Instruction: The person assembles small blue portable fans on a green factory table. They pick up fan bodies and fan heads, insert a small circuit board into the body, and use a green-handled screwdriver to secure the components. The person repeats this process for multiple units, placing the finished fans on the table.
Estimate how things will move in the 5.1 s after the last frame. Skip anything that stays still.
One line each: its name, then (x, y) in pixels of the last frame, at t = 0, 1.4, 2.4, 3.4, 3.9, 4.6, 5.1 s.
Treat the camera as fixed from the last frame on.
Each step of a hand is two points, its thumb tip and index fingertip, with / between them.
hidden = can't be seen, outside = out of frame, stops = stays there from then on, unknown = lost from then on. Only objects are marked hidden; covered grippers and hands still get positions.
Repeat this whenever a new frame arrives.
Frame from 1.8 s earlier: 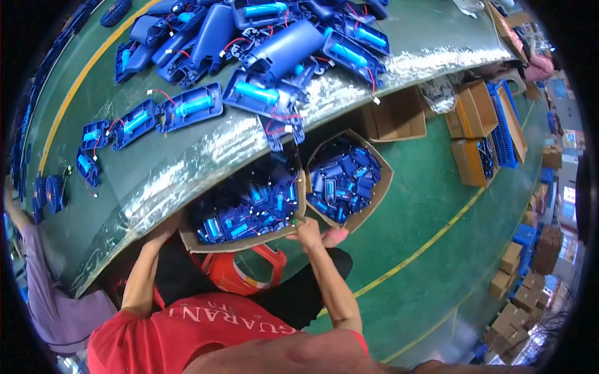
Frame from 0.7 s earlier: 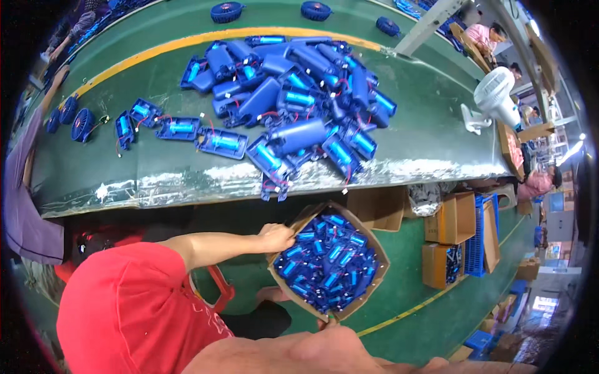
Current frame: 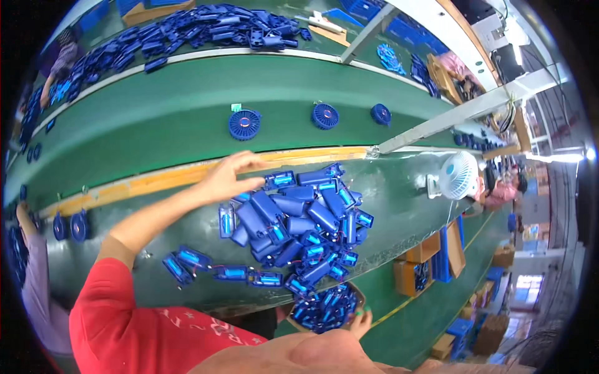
blue fan head with circuit board: (244, 124) (194, 143) (105, 185) stops
blue fan head with circuit board: (325, 116) (234, 134) (146, 198) (135, 206) stops
blue fan head with circuit board: (380, 114) (390, 112) (186, 206) (194, 209) stops
left hand: (261, 183)/(265, 165) (234, 154)/(241, 125) (152, 217)/(157, 188) (153, 261)/(173, 245) (160, 265)/(177, 249) (167, 268)/(184, 245) (174, 254)/(190, 231)
right hand: (359, 311)/(366, 307) (380, 110)/(393, 107) (206, 240)/(195, 216) unknown

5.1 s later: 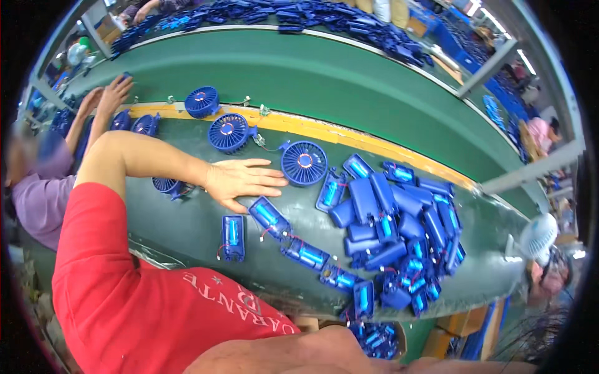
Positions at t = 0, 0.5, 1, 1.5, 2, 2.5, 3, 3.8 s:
blue fan head with circuit board: (229, 133) (229, 133) (229, 133) (229, 133) (223, 130) (216, 128) (255, 182) (251, 192)
blue fan head with circuit board: (304, 163) (304, 163) (298, 177) (203, 190) stops
blue fan body with battery: (339, 278) (339, 278) (348, 260) (357, 240) (324, 248) (316, 250) (279, 252) (263, 266)
left hand: (243, 212)/(280, 194) (252, 202)/(274, 190) (324, 163)/(319, 146) (279, 179)/(282, 155) (248, 125)/(245, 119) (266, 161)/(265, 150) (261, 225)/(267, 220) (256, 235)/(266, 227)

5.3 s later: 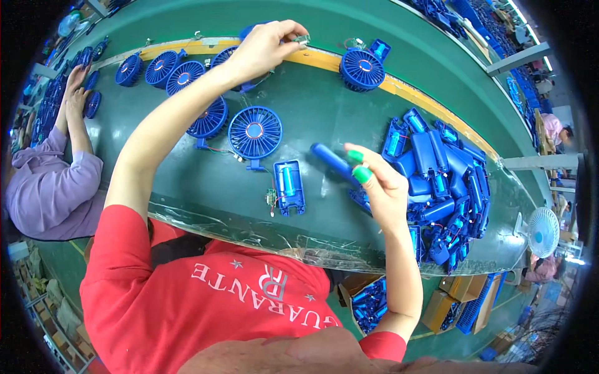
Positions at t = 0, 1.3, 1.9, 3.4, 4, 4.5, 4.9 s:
blue fan head with circuit board: (253, 35) (338, 125) (322, 132) (325, 133) (325, 137) (333, 128) (376, 42)
blue fan body with battery: (332, 161) (352, 188) (336, 187) (337, 212) (339, 221) (366, 149) (387, 50)
blue fan body with battery: (361, 200) (361, 200) (361, 200) (361, 200) (361, 200) (361, 200) (375, 194)
left hand: (300, 44)/(303, 33) (344, 162)/(359, 155) (322, 175)/(336, 168) (334, 184)/(340, 174) (326, 194)/(336, 182) (371, 117)/(365, 114) (375, 31)/(364, 27)
right hand: (357, 173)/(352, 158) (361, 182)/(358, 165) (345, 196)/(351, 179) (345, 189)/(337, 189) (340, 198)/(333, 202) (390, 174)/(406, 149) (382, 212)/(393, 190)

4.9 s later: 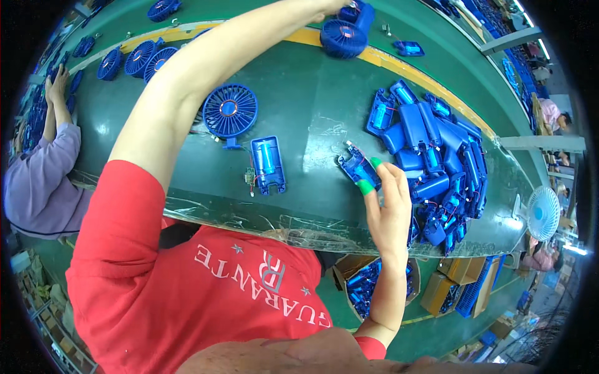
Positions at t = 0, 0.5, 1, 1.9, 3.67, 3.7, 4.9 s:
blue fan head with circuit board: (207, 50) (206, 53) (208, 51) (301, 95) (282, 83) (282, 74) (380, 14)
blue fan head with circuit board: (352, 11) (392, 13) stops
blue fan head with circuit board: (163, 9) (163, 9) (163, 9) (163, 9) (163, 9) (163, 9) (250, 23)
blue fan body with battery: (365, 19) (410, 31) stops
blue fan body with battery: (359, 168) (348, 170) (340, 164) (332, 188) (340, 87) (340, 65) (423, 38)
blue fan body with battery: (268, 165) (268, 165) (268, 165) (268, 165) (268, 165) (268, 165) (345, 168)
left hand: (356, 5)/(345, 2) (246, 38)/(243, 27) (285, 74)/(300, 59) (313, 157)/(321, 150) (353, 72)/(348, 64) (358, 46)/(351, 41) (271, 72)/(276, 62)
right hand: (369, 188)/(380, 165) (353, 147)/(355, 138) (363, 148)/(360, 139) (332, 165)/(331, 161) (352, 135)/(363, 122) (356, 132)/(369, 118) (349, 146)/(348, 143)

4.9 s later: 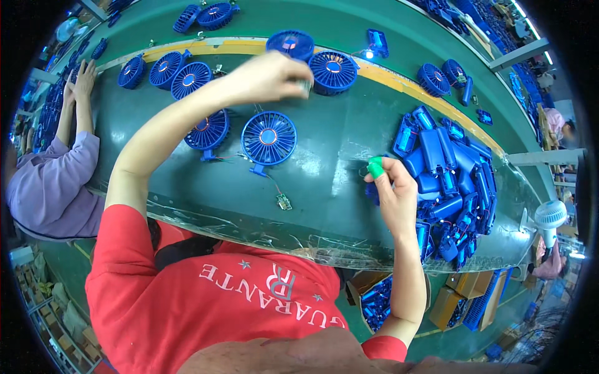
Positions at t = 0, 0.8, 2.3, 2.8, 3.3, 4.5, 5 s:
blue fan head with circuit board: (289, 47) (355, 119) (364, 41) stops
blue fan head with circuit board: (215, 15) (215, 15) hidden (262, 45) hidden (349, 117) hidden
blue fan body with battery: (373, 192) (373, 194) (395, 24) stops
blue fan body with battery: hidden hidden hidden (369, 163) (375, 176) (370, 193) (367, 218)
left hand: (302, 95)/(306, 84) (348, 162)/(358, 153) (284, 21)/(284, 2) (302, 32)/(306, 23) (361, 122)/(367, 114) (366, 167)/(374, 157) (361, 182)/(370, 167)
right hand: (374, 170)/(373, 167) (365, 170)/(363, 166) (462, 172)/(469, 167) (392, 150)/(394, 140) (398, 149)/(394, 139) (378, 177)/(385, 160) (376, 187)/(378, 163)

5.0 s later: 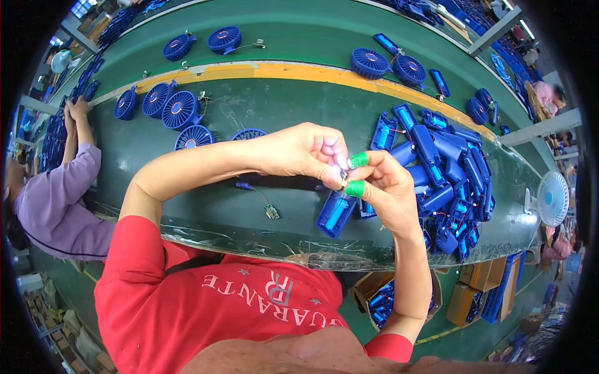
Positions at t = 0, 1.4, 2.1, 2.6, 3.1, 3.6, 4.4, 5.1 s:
blue fan head with circuit board: (225, 39) (321, 102) (315, 128) (331, 52) stops
blue fan head with circuit board: (178, 47) (178, 47) (178, 47) (178, 47) (194, 50) (216, 45) (344, 117) (334, 128)
blue fan body with battery: (336, 212) (371, 51) stops
blue fan body with battery: (367, 208) (360, 186) (353, 211) (351, 28) stops
blue fan body with battery: (384, 133) (384, 133) (384, 133) (378, 127) (340, 175) (347, 179) (354, 187) (346, 201)
left hand: (337, 183)/(345, 168) (321, 131)/(322, 115) (324, 178)/(333, 168) (330, 33)/(329, 11) (232, 50)/(226, 42) (247, 50)/(247, 47) (331, 140)/(347, 137) (331, 171)/(339, 158)
right hand: (352, 185)/(352, 163) (363, 159)/(358, 153) (339, 182)/(336, 176) (361, 160)/(371, 141) (349, 178)/(364, 149) (354, 162)/(355, 149) (359, 162)/(355, 153) (347, 168)/(341, 167)

